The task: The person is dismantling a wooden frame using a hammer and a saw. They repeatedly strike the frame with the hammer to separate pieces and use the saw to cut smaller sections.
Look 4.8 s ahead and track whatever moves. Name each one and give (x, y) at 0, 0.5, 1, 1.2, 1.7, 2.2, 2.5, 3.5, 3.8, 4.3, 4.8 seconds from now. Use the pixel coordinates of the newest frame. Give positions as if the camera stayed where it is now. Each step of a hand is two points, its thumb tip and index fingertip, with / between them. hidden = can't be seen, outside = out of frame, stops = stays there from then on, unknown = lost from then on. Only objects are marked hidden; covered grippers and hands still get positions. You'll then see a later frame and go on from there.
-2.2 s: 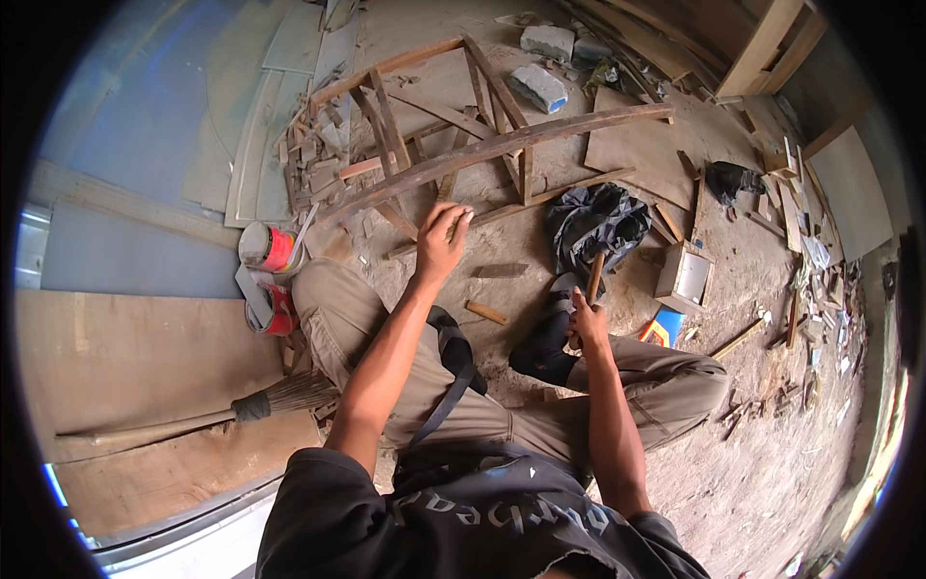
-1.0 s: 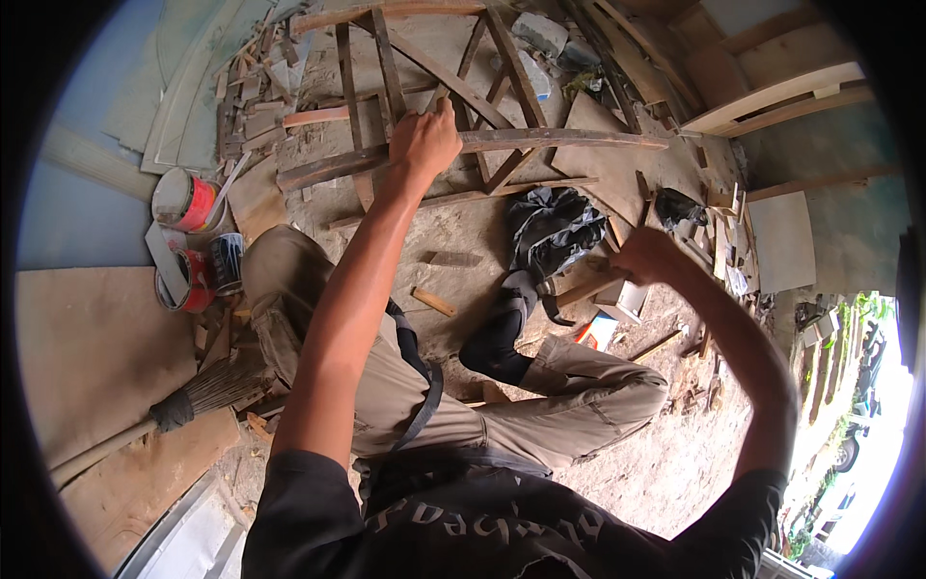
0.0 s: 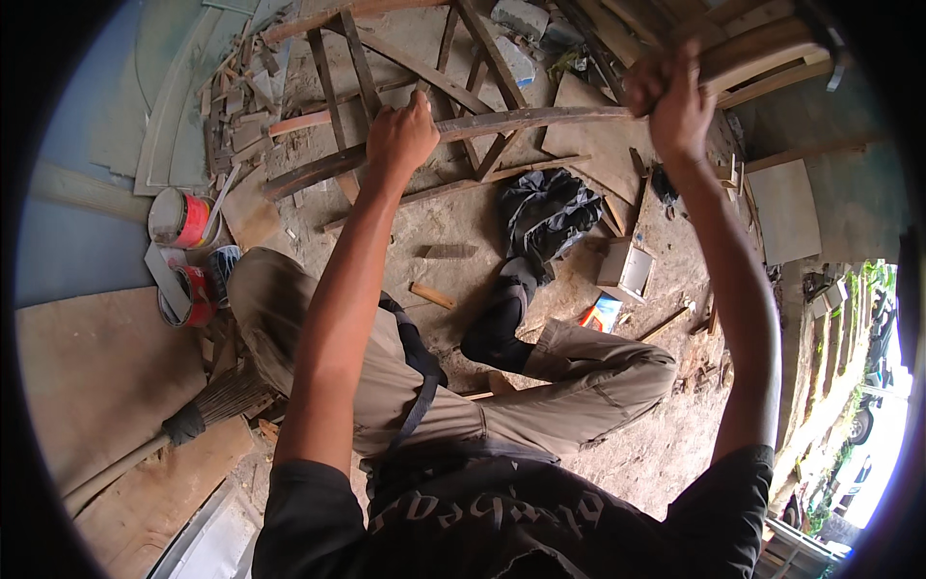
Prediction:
wooden chair frame: (434, 109) (443, 107) (437, 96) (444, 103) (439, 98) (438, 90) (433, 89) (423, 124) stops
claw hammer with wooden handle: (752, 51) (552, 257) (567, 119) (599, 136) (584, 128) (570, 110) (590, 154) (506, 272) (509, 265) (504, 285) (487, 291)
left hand: (426, 111)/(419, 109) (424, 113)/(419, 111) (421, 106)/(412, 105) (431, 110)/(422, 111) (442, 112)/(433, 113) (440, 105)/(431, 107) (433, 105)/(423, 107) (434, 212)/(431, 206) (407, 233)/(404, 227) (386, 224)/(387, 227) (388, 209)/(383, 208)
right hand: (692, 45)/(667, 82) (563, 281)/(578, 289) (631, 103)/(631, 103) (674, 126)/(672, 122) (648, 117)/(644, 114) (643, 96)/(639, 93) (646, 99)/(640, 97) (526, 306)/(537, 310) (519, 301)/(529, 310) (516, 313)/(530, 325) (493, 323)/(511, 340)

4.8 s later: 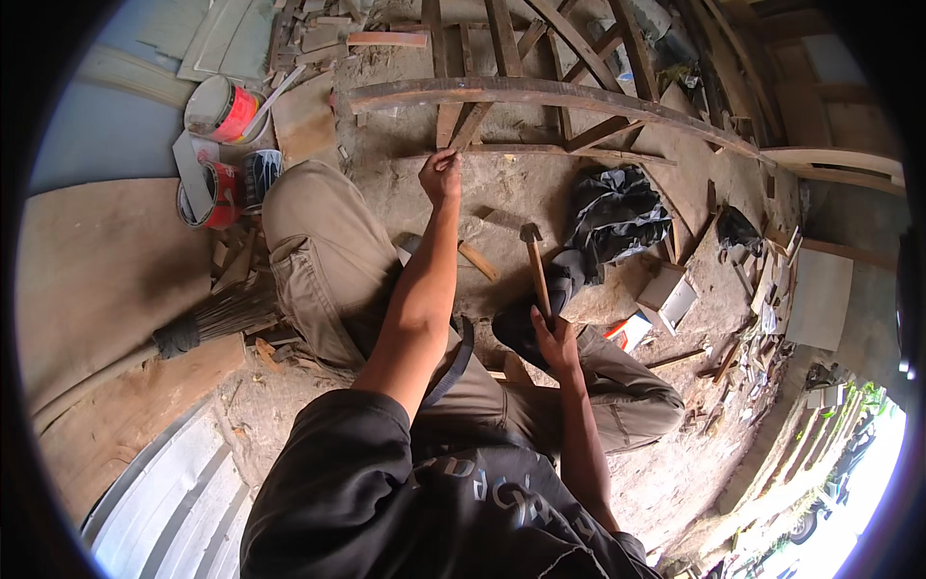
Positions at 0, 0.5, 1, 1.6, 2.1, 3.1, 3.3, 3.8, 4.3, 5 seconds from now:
wooden chair frame: (514, 87) (514, 87) (514, 87) (541, 74) (559, 66) (605, 158) (599, 139) (526, 103) (533, 101) (532, 89)
claw hammer with wooden handle: (538, 275) (553, 277) (556, 276) (589, 271) (620, 284) (766, 337) (782, 288) (724, 105) (714, 92) (696, 52)
left hand: (457, 155)/(452, 152) (452, 159)/(450, 163) (474, 167)/(471, 165) (584, 107)/(588, 105) (577, 98)/(578, 93) (673, 45)/(656, 46) (657, 17)/(643, 20) outside outside (564, 168)/(560, 163)
right hand: (535, 310)/(544, 331) (545, 313)/(549, 328) (547, 307)/(547, 329) (571, 291)/(564, 319) (597, 300)/(585, 327) (724, 344)/(710, 336) (746, 301)/(735, 293) (713, 142)/(711, 150) (705, 136)/(706, 154) (682, 71)/(674, 96)

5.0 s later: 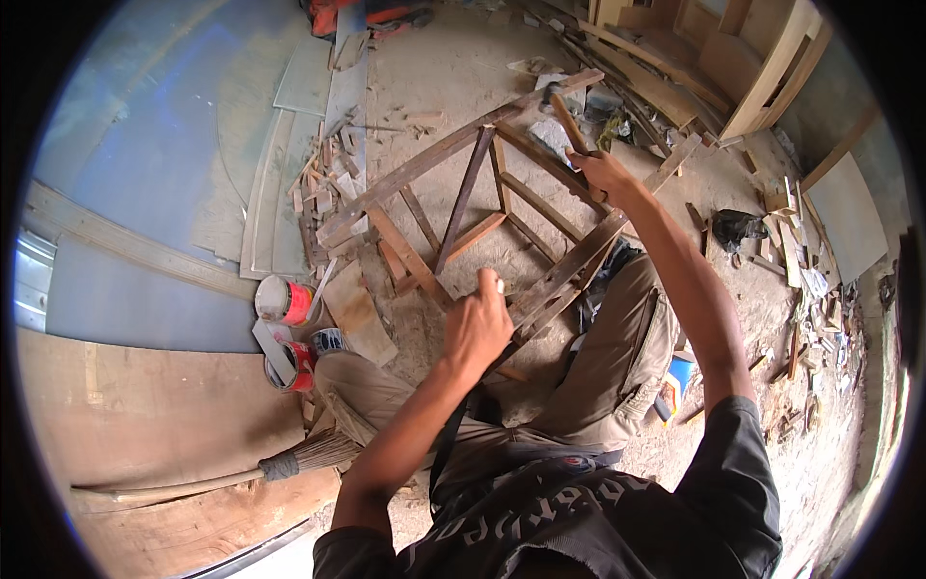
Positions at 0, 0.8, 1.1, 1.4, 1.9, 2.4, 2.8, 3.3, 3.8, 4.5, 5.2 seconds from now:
wooden chair frame: (485, 232) (482, 220) (449, 188) (481, 197) (501, 215) (475, 230) (459, 221) (448, 204) (464, 235) (453, 244) (453, 244)
claw hammer with wooden handle: (570, 127) (547, 109) (554, 116) (541, 180) (685, 180) (642, 229) (679, 185) (622, 134) (640, 267) (669, 286) (658, 288)
small metal nail: hidden hidden hidden hidden hidden hidden hidden hidden hidden (529, 199) (525, 179)
left hand: (497, 288)/(494, 286) (457, 239)/(448, 234) (392, 175)/(389, 167) (379, 189)/(377, 186) (436, 297)/(446, 289) (380, 283)/(392, 276) (327, 209)/(338, 203) (328, 193)/(343, 190) (368, 308)/(375, 301) (524, 199)/(531, 190) (531, 185)/(527, 178)
right hand: (568, 152)/(579, 173) (522, 112)/(519, 133) (525, 109)/(510, 125) (499, 171)/(484, 188) (666, 191)/(666, 212) (635, 237)/(633, 249) (665, 166)/(649, 160) (612, 151)/(600, 159) (630, 289)/(606, 288) (656, 290)/(645, 292) (648, 291)/(634, 298)

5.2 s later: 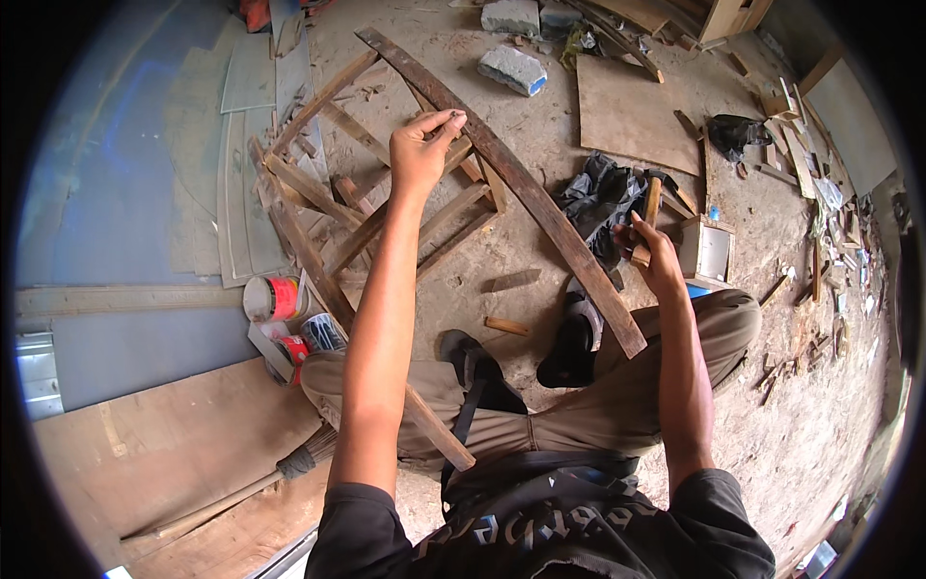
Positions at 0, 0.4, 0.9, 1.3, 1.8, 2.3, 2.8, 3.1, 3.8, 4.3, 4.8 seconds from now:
claw hammer with wooden handle: (650, 210) (641, 210) (636, 206) (609, 73) (516, 115) (510, 116) (525, 115) (524, 136) (538, 85) (512, 122) (522, 95)
small metal nail: (456, 114) (462, 115) (469, 108) (478, 114) (476, 117) (476, 120) (478, 118) (469, 125) (480, 120) stops
left hand: (463, 119)/(460, 112) (466, 115)/(460, 110) (477, 112)/(467, 106) (486, 115)/(477, 111) (483, 119)/(478, 113) (484, 122)/(477, 115) (482, 120)/(476, 114) (464, 119)/(460, 118) (475, 121)/(470, 111) (483, 123)/(477, 117) (484, 122)/(477, 117)
right hand: (638, 216)/(624, 225) (628, 222)/(617, 229) (623, 225)/(615, 240) (608, 144)/(613, 155) (562, 153)/(571, 176) (557, 147)/(568, 180) (559, 153)/(565, 180) (563, 172)/(572, 200) (569, 137)/(564, 169) (558, 153)/(577, 181) (562, 155)/(582, 178)

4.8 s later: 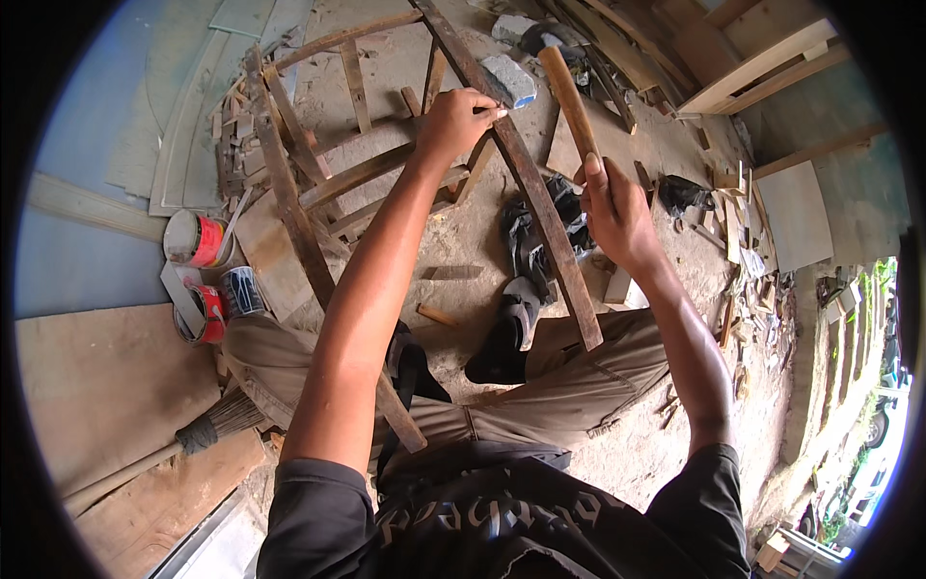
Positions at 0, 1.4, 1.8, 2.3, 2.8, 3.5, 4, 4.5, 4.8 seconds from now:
claw hammer with wooden handle: (572, 104) (647, 63) (577, 119) (596, 119) (556, 129) (558, 185) (531, 200) (529, 178) (508, 174)
left hand: (505, 113)/(497, 107) (459, 93)/(458, 92) (461, 94)/(460, 90) (459, 98)/(460, 91) (477, 101)/(473, 91) (462, 116)/(436, 145) stops
right hand: (590, 163)/(588, 188) (643, 150)/(604, 172) (581, 182)/(577, 210) (594, 185)/(588, 216) (573, 188)/(558, 211) (519, 233)/(494, 245) (509, 227)/(479, 243) (514, 219)/(491, 242) (502, 217)/(483, 237)

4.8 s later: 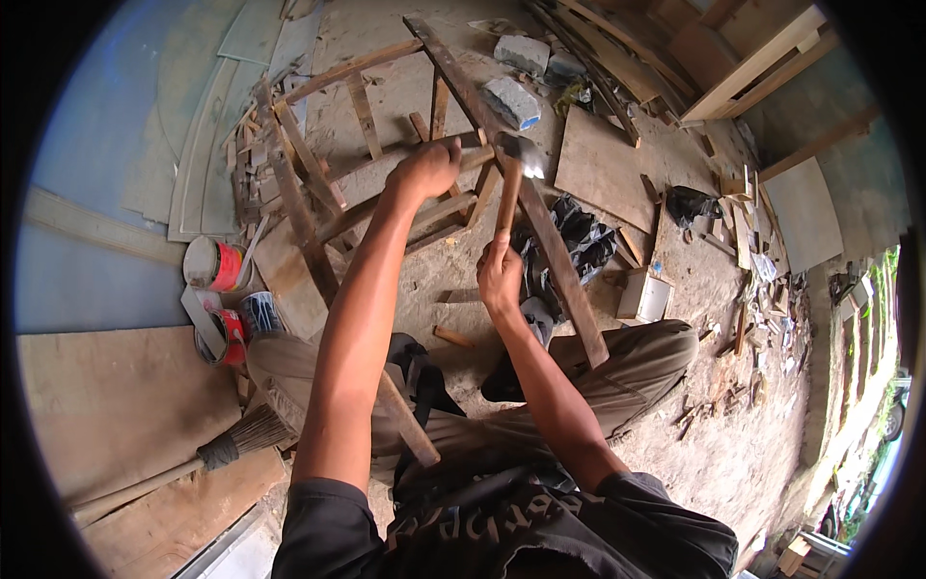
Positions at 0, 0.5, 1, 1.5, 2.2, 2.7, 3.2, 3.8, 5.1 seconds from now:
claw hammer with wooden handle: (508, 198) (540, 192) (559, 126) (556, 153) (593, 151) (695, 117) (526, 174) (533, 133) (641, 172)
left hand: (456, 144)/(438, 172) (463, 146)/(438, 172) (487, 170)/(436, 178) (487, 168)/(438, 176) (484, 168)/(435, 174) (491, 173)/(441, 179) (467, 178)/(442, 168) (466, 187)/(442, 171) (478, 92)/(446, 110)
right hand: (504, 240)/(488, 260) (526, 244)/(506, 268) (564, 199)/(558, 214) (555, 211)/(561, 231) (589, 205)/(581, 231) (621, 194)/(592, 215) (543, 211)/(545, 241) (547, 201)/(544, 230) (609, 197)/(606, 226)

